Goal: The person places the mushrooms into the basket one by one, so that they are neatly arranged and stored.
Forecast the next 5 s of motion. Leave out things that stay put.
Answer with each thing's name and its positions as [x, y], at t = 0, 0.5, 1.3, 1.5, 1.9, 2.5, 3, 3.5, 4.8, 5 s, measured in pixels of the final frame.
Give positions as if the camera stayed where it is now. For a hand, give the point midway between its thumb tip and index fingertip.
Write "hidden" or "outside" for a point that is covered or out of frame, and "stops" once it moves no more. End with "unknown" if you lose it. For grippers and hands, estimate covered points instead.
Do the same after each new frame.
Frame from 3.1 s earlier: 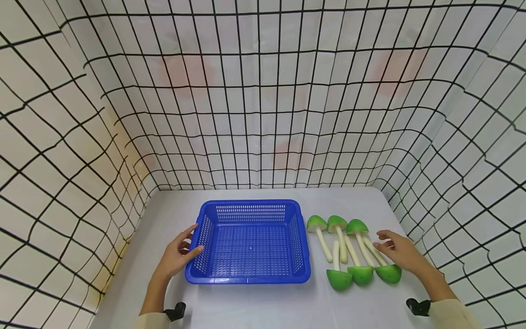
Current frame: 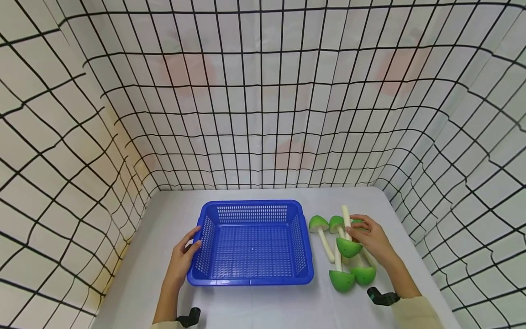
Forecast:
green-capped toy mushroom: [348, 233] [329, 230] [300, 227] [294, 227] [281, 228] [261, 234] [247, 241] [239, 244] [223, 252] [222, 252]
right hand: [353, 221] [334, 219] [305, 215] [299, 216] [286, 217] [266, 223] [254, 230] [245, 232] [230, 241] [229, 241]

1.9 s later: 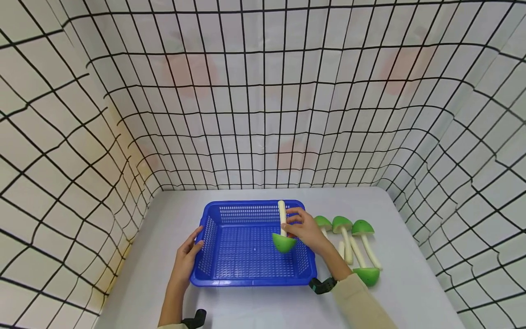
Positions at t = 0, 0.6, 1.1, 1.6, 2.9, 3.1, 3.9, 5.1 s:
green-capped toy mushroom: [284, 228] [263, 234] [250, 241] [242, 244] [226, 253] [225, 252] stops
right hand: [289, 218] [269, 223] [257, 230] [248, 232] [233, 242] [232, 241] [232, 241] [251, 238]

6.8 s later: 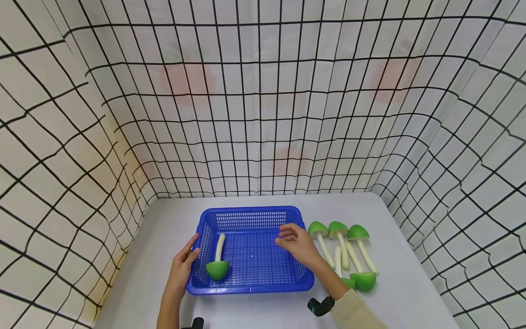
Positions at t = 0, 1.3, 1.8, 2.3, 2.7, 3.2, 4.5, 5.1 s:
right hand: [283, 234] [319, 232] [330, 234] [344, 236] [354, 238] [364, 242] [369, 252] [368, 253]

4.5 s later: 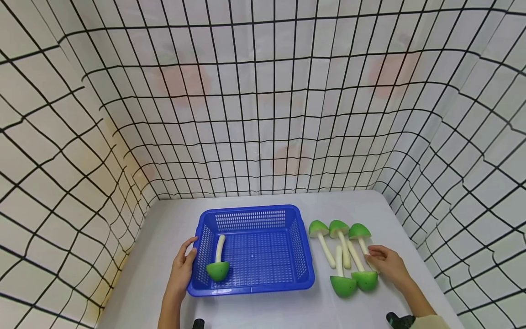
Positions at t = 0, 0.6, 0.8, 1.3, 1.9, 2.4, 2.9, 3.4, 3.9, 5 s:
green-capped toy mushroom: [363, 246] [362, 246] [364, 245] [368, 242] [361, 232] [343, 225] [330, 223] [314, 224] [304, 225] [283, 230]
right hand: [371, 251] [370, 251] [371, 251] [374, 247] [365, 236] [348, 229] [335, 228] [319, 228] [310, 230] [289, 235]

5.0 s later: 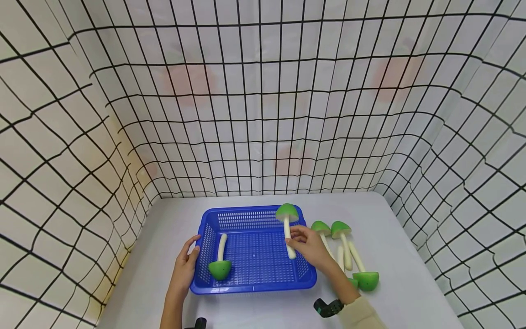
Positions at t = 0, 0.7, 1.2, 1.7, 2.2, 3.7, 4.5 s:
green-capped toy mushroom: [287, 229] [274, 233] [266, 235] [259, 237] [251, 242] [235, 247] [234, 249]
right hand: [292, 234] [278, 238] [270, 241] [263, 244] [256, 249] [241, 254] [241, 257]

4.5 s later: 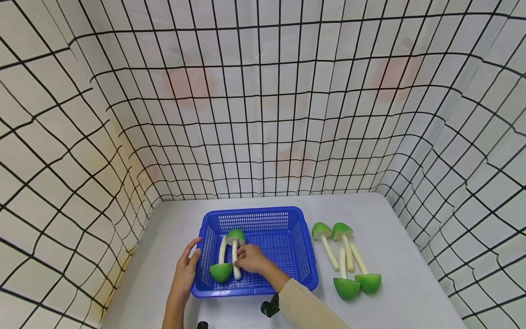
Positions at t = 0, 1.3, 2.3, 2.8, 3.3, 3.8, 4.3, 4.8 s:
right hand: [242, 259] [245, 257] [276, 242] [292, 237] [309, 232] [320, 232] [335, 232] [346, 237]

